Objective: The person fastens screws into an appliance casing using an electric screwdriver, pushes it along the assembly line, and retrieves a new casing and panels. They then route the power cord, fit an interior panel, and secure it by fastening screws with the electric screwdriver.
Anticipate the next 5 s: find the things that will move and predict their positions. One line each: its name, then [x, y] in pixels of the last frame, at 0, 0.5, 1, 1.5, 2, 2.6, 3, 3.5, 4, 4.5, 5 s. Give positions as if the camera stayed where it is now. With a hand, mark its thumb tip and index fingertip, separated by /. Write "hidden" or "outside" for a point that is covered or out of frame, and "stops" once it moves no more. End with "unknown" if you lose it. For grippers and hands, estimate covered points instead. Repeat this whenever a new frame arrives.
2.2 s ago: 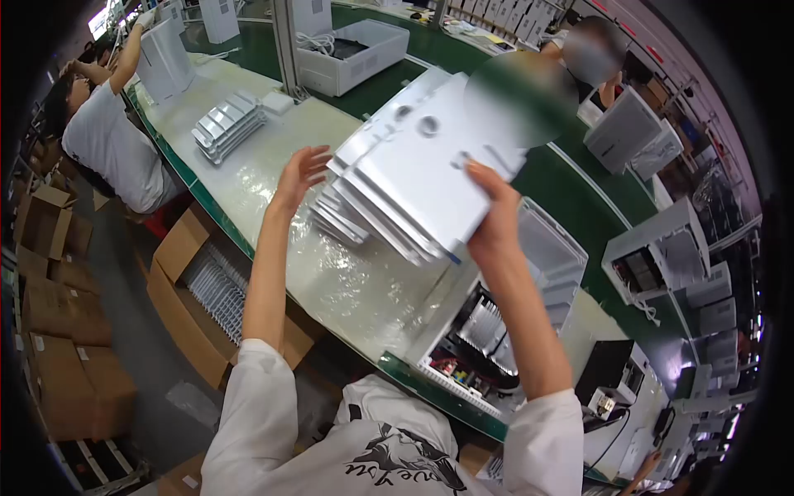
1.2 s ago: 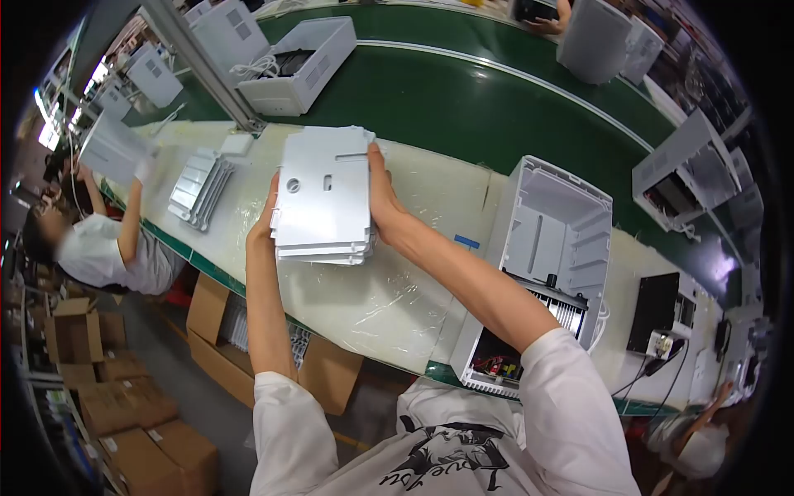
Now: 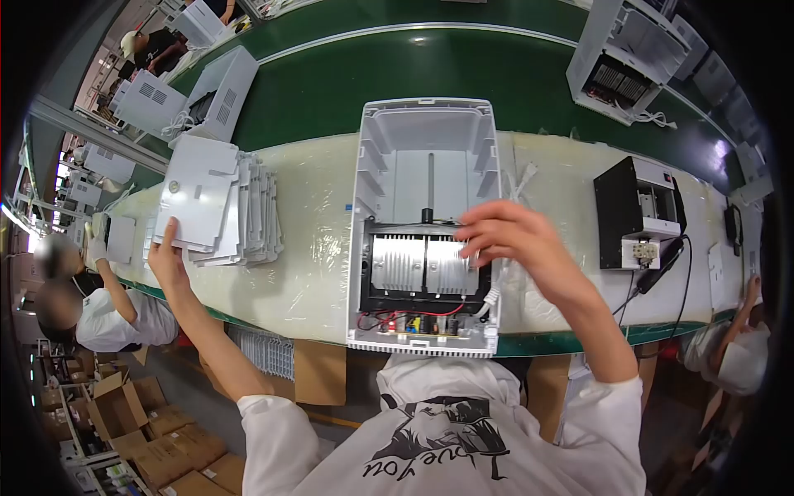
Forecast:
white plastic interior panel: [198, 192] [417, 165] [423, 185] [419, 185] [413, 189] [428, 200] [441, 206] [430, 208] stops
white power cord: [516, 198] [516, 198] [516, 198] [516, 198] [516, 198] [516, 198] [516, 198] [520, 241] [592, 341] [557, 336] [541, 332]
left hand: [170, 221]/[168, 219] [345, 151]/[339, 130] [355, 176]/[351, 159] [354, 189]/[348, 170] [350, 191]/[340, 179] [385, 198]/[388, 161] [417, 209]/[445, 198] [451, 271]/[469, 230] [481, 341]/[492, 327] [476, 334]/[483, 324] [470, 333]/[479, 321]
right hand: [486, 223]/[466, 220] [504, 208]/[514, 171] [479, 210]/[488, 181] [476, 202]/[487, 177] [471, 203]/[489, 179] [478, 206]/[493, 162] [476, 208]/[479, 188] [514, 268]/[532, 265] [524, 365]/[545, 369] [495, 339]/[506, 340] [497, 337]/[501, 337]

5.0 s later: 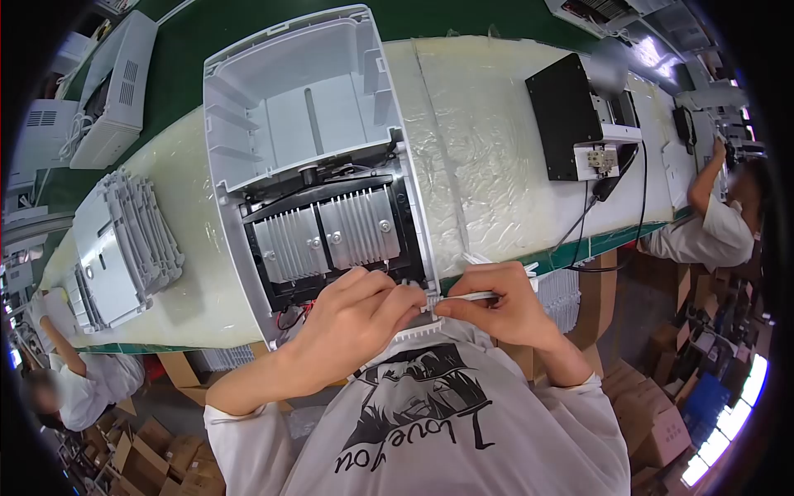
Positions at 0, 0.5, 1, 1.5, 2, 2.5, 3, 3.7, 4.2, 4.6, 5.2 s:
white plastic interior panel: [310, 165] [310, 165] [310, 165] [370, 135] [396, 121] [393, 134] [389, 135] [391, 130] [402, 125] stops
white appliance casing with heat sinks: [316, 186] [316, 186] [316, 186] [383, 162] [402, 147] [400, 157] [400, 160] [401, 158] [411, 165] [411, 170] [413, 172]
white power cord: [496, 283] [521, 278] [508, 280] [498, 298] [518, 287] stops
black electric screwdriver: [614, 174] [614, 174] [614, 174] [614, 174] [614, 174] [619, 166] [739, 263] [721, 133] [725, 339] [653, 385] [630, 365]
left hand: [407, 314]/[414, 302] [415, 310]/[415, 305] [229, 276]/[194, 233] [335, 284]/[292, 208] [339, 260]/[307, 173] [336, 264]/[299, 180] [354, 272]/[308, 191] [353, 266]/[305, 188] [352, 268]/[311, 181] stops
right hand: [442, 310]/[448, 306] [448, 299]/[452, 302] [444, 301]/[449, 289] [517, 245]/[506, 251] [629, 182]/[633, 175] [620, 154]/[626, 167] unknown

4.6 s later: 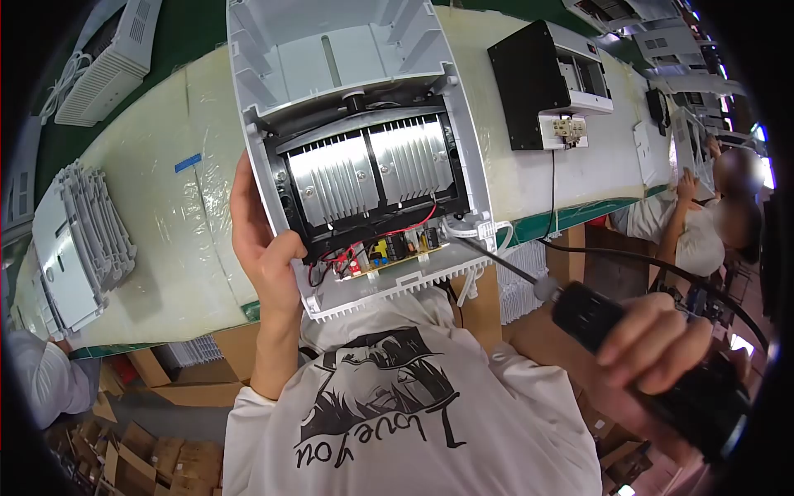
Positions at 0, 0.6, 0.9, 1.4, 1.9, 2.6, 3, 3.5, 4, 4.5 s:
white appliance casing with heat sinks: [360, 136] [363, 139] [361, 141] [361, 147] [364, 137] [362, 131] [368, 132] [360, 143] [352, 148] [347, 152]
black electric screwdriver: [645, 366] [616, 342] [606, 329] [593, 309] [617, 322] [697, 205] [661, 74] [695, 374] [424, 455] [388, 420]
right hand: [672, 470]/[670, 387] [615, 436]/[625, 334] [569, 344]/[594, 316] [598, 367]/[607, 299] [654, 425]/[700, 297] [732, 270]/[706, 189] [689, 48]/[669, 53] unknown

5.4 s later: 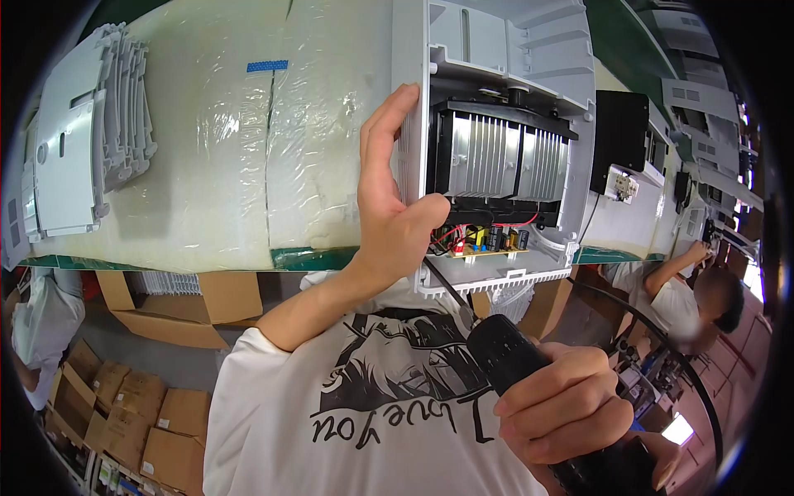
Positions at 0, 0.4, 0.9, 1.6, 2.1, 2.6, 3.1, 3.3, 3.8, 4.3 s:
white plastic interior panel: [511, 79] [508, 81] [492, 74] [514, 78] [511, 145] [492, 180] [524, 187] [517, 182] [486, 179] [496, 195]
white appliance casing with heat sinks: [499, 134] [493, 134] [479, 111] [485, 127] [474, 138] [493, 177] [525, 175] [521, 167] [493, 150] [502, 163]
black electric screwdriver: [556, 409] [543, 408] [509, 411] [681, 402] [665, 329] [585, 301] [674, 324] [683, 343] [695, 300] [717, 193]
left hand: [427, 197]/[413, 97] [428, 194]/[414, 96] [420, 192]/[406, 93] [372, 124]/[423, 28] [465, 20]/[514, 43] [583, 132]/[581, 154] [468, 340]/[547, 225] [463, 349]/[533, 236] [461, 354]/[485, 262] [480, 351]/[474, 294]
right hand: [524, 467]/[541, 435] [516, 441]/[511, 433] [494, 469]/[505, 442] [697, 452]/[718, 410] [667, 312]/[686, 299] [558, 312]/[572, 277] [695, 363]/[702, 313] [682, 397]/[696, 335] [697, 361]/[705, 294] [744, 198]/[726, 186]

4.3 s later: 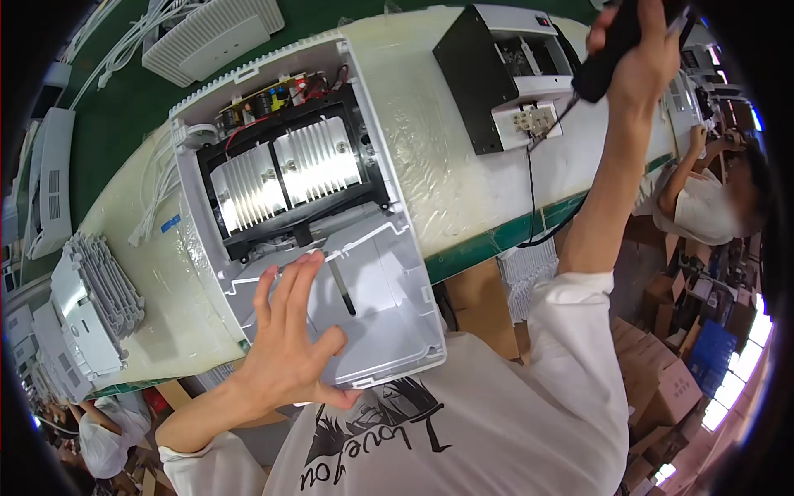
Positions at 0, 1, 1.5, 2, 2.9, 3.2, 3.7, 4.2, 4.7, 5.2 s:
white plastic interior panel: [316, 252] [321, 262] [329, 265] [330, 265] [320, 253] [319, 255] [318, 252] [312, 260] [324, 275] [324, 274]
white appliance casing with heat sinks: [308, 221] [301, 217] [306, 217] [309, 216] [305, 222] [306, 221] [304, 225] [298, 234] [304, 240] [304, 244]
black electric screwdriver: [623, 40] [592, 313] [470, 261] [458, 274] [730, 289] [707, 215] [659, 32] hidden [237, 444] [148, 395]
right hand: [661, 9]/[629, 18] [600, 460]/[612, 390] [456, 370]/[495, 300] [396, 326]/[436, 296] unknown

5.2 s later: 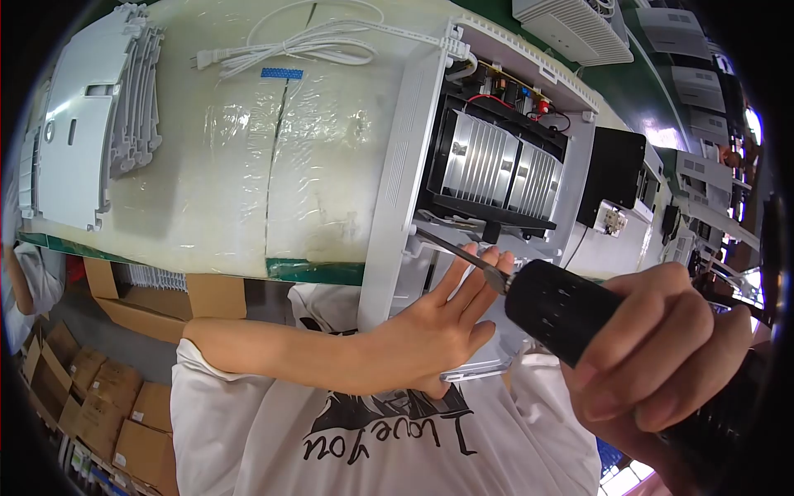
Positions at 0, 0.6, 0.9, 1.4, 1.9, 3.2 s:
white plastic interior panel: [484, 248] [462, 241] [468, 242] [479, 244] [490, 246] [552, 171]
white appliance casing with heat sinks: [478, 211] [467, 202] [461, 200] [462, 203] [483, 218] [553, 169]
black electric screwdriver: [633, 353] [553, 415] [489, 456] [481, 447] [700, 423] [708, 231]
left hand: [443, 378]/[458, 326] [453, 374]/[499, 319] [445, 385]/[495, 325] [429, 389]/[485, 332] [446, 384]/[470, 324] [510, 319]/[528, 278]
right hand: [626, 487]/[658, 384] [654, 452]/[500, 409] outside/[443, 431] outside unknown

